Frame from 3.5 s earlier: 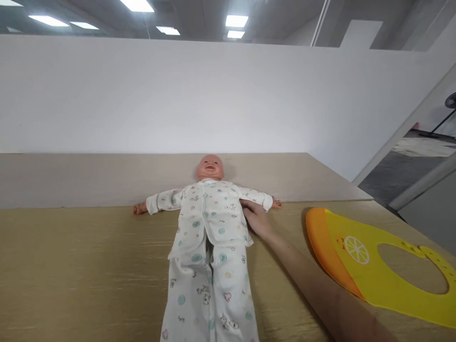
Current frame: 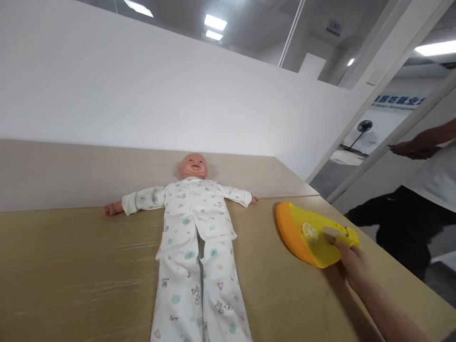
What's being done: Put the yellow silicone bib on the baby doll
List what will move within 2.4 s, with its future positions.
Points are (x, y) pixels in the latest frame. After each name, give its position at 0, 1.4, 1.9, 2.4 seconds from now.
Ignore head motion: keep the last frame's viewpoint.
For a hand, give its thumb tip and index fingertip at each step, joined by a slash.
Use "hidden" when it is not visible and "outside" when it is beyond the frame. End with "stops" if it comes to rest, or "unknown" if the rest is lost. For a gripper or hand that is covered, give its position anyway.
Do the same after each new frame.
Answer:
yellow silicone bib: (312, 235) (272, 182) (227, 174) (231, 195)
right hand: (332, 240)/(333, 241) (303, 138)/(286, 128) (260, 118)/(237, 104) (273, 136)/(253, 118)

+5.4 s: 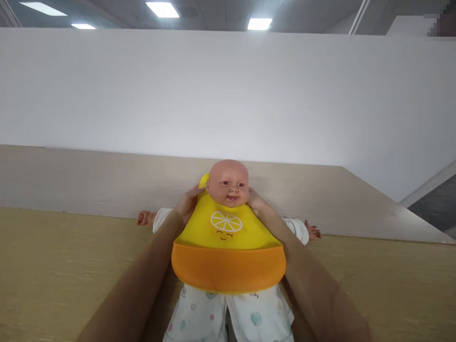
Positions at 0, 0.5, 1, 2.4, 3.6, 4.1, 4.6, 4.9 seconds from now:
baby doll in white pajamas: (227, 300) (228, 302) (230, 305) (233, 306) stops
left hand: (207, 191)/(212, 181) (212, 192)/(214, 192) (210, 194)/(214, 192) (209, 191)/(206, 180) unknown

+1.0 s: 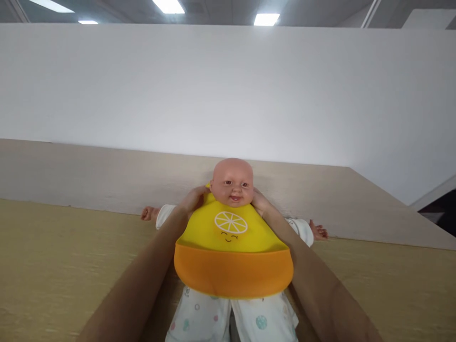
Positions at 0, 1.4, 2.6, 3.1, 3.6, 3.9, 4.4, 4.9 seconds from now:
left hand: (213, 192)/(217, 190) (212, 189)/(209, 178) unknown

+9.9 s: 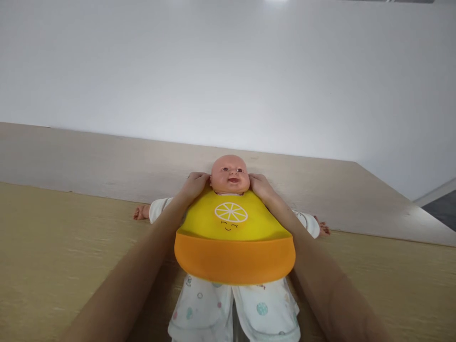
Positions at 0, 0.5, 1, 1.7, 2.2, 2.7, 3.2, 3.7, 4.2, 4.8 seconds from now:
yellow silicone bib: (232, 230) (232, 228) (230, 226) (228, 223) (226, 214) (230, 214) stops
left hand: (209, 179)/(209, 186) (209, 182)/(212, 188) (209, 183)/(213, 188) (203, 203)/(204, 203) (200, 198)/(202, 195) (195, 199)/(201, 193) (191, 196)/(197, 192) (179, 204)/(188, 196) (178, 209)/(186, 195) (187, 207)/(192, 205)
right hand: (248, 180)/(243, 185) (247, 181)/(244, 188) (247, 183)/(241, 187) (260, 202)/(254, 197) (260, 201)/(255, 191) (262, 201)/(257, 193) (262, 200)/(257, 191) (271, 203)/(262, 199) (268, 207)/(261, 198) (268, 208)/(261, 204)

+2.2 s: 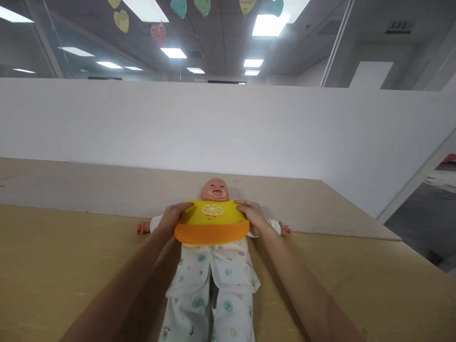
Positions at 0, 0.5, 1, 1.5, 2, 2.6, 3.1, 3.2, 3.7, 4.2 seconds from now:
left hand: (192, 207)/(194, 206) (189, 207)/(193, 204) (186, 206)/(191, 204) (177, 214)/(183, 208) (176, 218)/(182, 208) (183, 216)/(186, 216) (182, 218)/(184, 219) (182, 217)/(184, 219) (182, 218)/(184, 218) (172, 224)/(181, 212)
right hand: (237, 209)/(234, 203) (239, 209)/(236, 204) (239, 209)/(236, 203) (247, 212)/(242, 210) (246, 216)/(241, 210) (245, 216)/(241, 214) (245, 216)/(241, 214) (245, 215)/(242, 214) (245, 214)/(243, 213) (248, 218)/(243, 212)

